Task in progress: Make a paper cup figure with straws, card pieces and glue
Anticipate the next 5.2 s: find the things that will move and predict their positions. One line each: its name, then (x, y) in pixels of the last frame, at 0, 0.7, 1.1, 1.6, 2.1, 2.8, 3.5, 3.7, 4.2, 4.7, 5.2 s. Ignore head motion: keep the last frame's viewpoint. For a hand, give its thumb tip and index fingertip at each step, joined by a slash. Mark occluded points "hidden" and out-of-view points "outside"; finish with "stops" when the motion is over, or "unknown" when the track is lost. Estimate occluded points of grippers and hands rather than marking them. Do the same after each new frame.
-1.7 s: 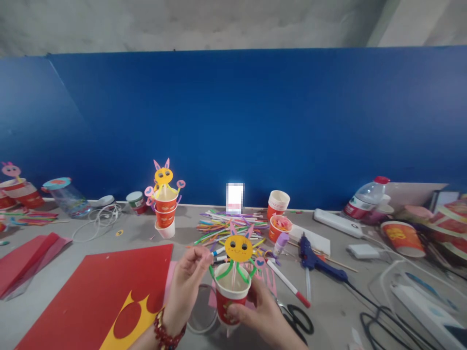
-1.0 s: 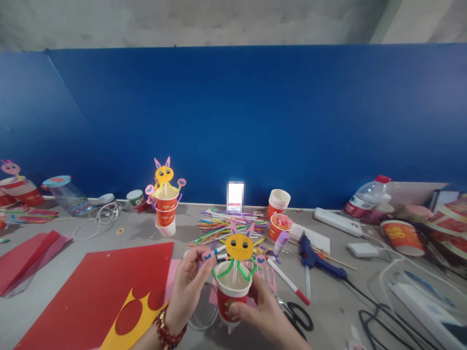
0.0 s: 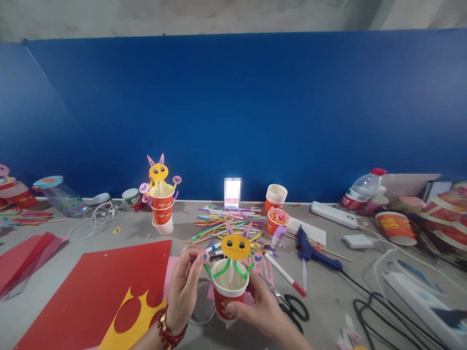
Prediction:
red cup bunny figure with green straw arms: (231, 288) (230, 282) (233, 286) (232, 285) (232, 285) (230, 283) (229, 283) (230, 283) (227, 277) (237, 265) (238, 266)
left hand: (201, 256)/(205, 258) (230, 283)/(224, 254) (232, 287)/(226, 257) (231, 286)/(225, 257) (231, 286)/(224, 258) (227, 282)/(223, 256) (227, 279)/(221, 255) (228, 280)/(222, 256) (223, 271)/(222, 251) (232, 279)/(231, 254) (239, 285)/(236, 258)
right hand: (226, 307)/(226, 274) (255, 271)/(247, 261) (259, 259)/(257, 265) (260, 258)/(260, 267) (258, 259)/(259, 263) (273, 254)/(258, 259) (257, 260)/(256, 262) (253, 261)/(254, 264) (241, 277)/(238, 267) (238, 278)/(239, 257) (238, 277)/(241, 255)

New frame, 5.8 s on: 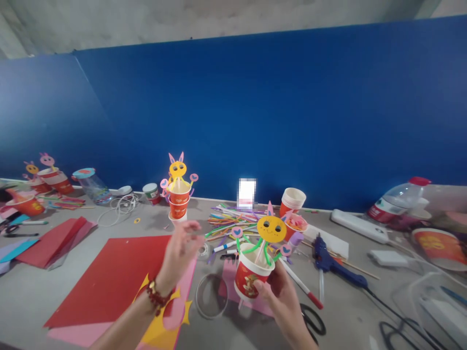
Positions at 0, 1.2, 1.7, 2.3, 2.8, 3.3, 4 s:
left hand: (203, 239)/(199, 226) (179, 217)/(161, 198) (174, 205)/(160, 196) (230, 263)/(240, 254) (230, 263)/(240, 259) (226, 266)/(239, 263) (227, 268)/(238, 267)
right hand: (255, 277)/(258, 257) (257, 275)/(258, 255) (257, 275)/(258, 258) (248, 282)/(261, 255) stops

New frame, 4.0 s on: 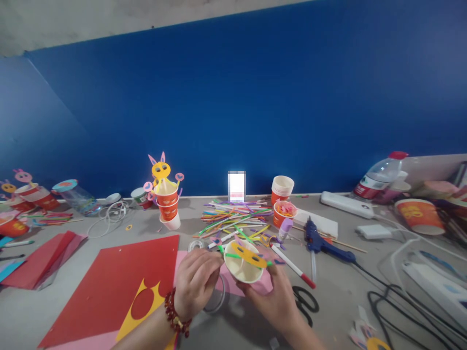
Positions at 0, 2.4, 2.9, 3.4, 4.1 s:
red cup bunny figure with green straw arms: (244, 263) (250, 254) stops
right hand: (241, 277)/(250, 251) (253, 260)/(253, 248) (251, 259)/(251, 242) stops

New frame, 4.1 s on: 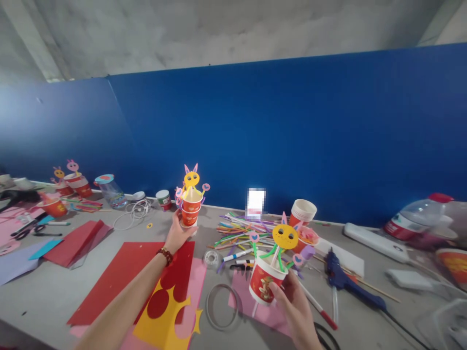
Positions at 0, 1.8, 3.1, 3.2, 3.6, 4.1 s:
red cup bunny figure with green straw arms: (269, 273) (217, 200) (209, 209) stops
left hand: (195, 226)/(182, 209) (194, 225)/(187, 212) (188, 224)/(185, 211) (190, 226)/(187, 213) (192, 228)/(189, 215) (192, 227)/(189, 217)
right hand: (272, 279)/(272, 264) (212, 205)/(220, 201) (202, 216)/(212, 210) (201, 218)/(211, 212) (201, 221)/(210, 216) (200, 222)/(207, 215)

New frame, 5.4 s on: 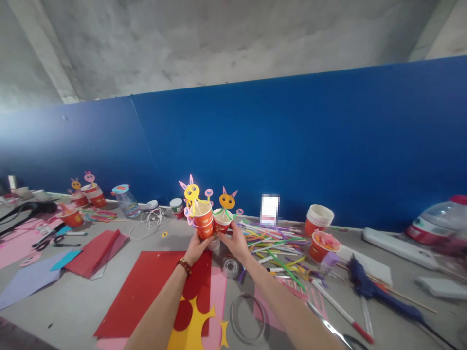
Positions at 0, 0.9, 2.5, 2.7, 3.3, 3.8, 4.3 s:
red cup bunny figure with green straw arms: (223, 219) (238, 208) (260, 198) (257, 189) (259, 212) (253, 264) (270, 267)
stacked orange cup bunny figure with yellow arms: (202, 217) (212, 215) (217, 223) (216, 223) (192, 214) (207, 216) (225, 223)
black-handled scissors: (343, 337) (343, 337) (343, 337) (343, 337) (343, 337) (343, 337) outside
left hand: (211, 236)/(208, 226) (215, 236)/(211, 223) (220, 243)/(216, 230) (219, 242)/(216, 229) (205, 229)/(203, 221) (213, 234)/(213, 228) (230, 244)/(229, 235)
right hand: (218, 233)/(222, 224) (231, 219)/(237, 212) (250, 206)/(258, 200) (246, 204)/(257, 187) (250, 221)/(256, 210) (254, 272)/(259, 258) outside

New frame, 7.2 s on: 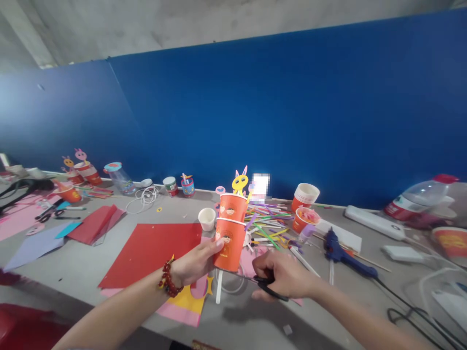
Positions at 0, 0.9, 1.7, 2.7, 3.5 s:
stacked orange cup bunny figure with yellow arms: (231, 228) (224, 230) (212, 231) hidden (207, 203)
black-handled scissors: (260, 284) (252, 282) (241, 279) (242, 263) (268, 267)
left hand: (224, 239)/(236, 247) (219, 239)/(240, 254) (209, 243)/(224, 254) unknown
right hand: (254, 298)/(274, 280) (247, 303)/(265, 279) (234, 303)/(252, 279) (228, 268)/(240, 261) (252, 270)/(261, 268)

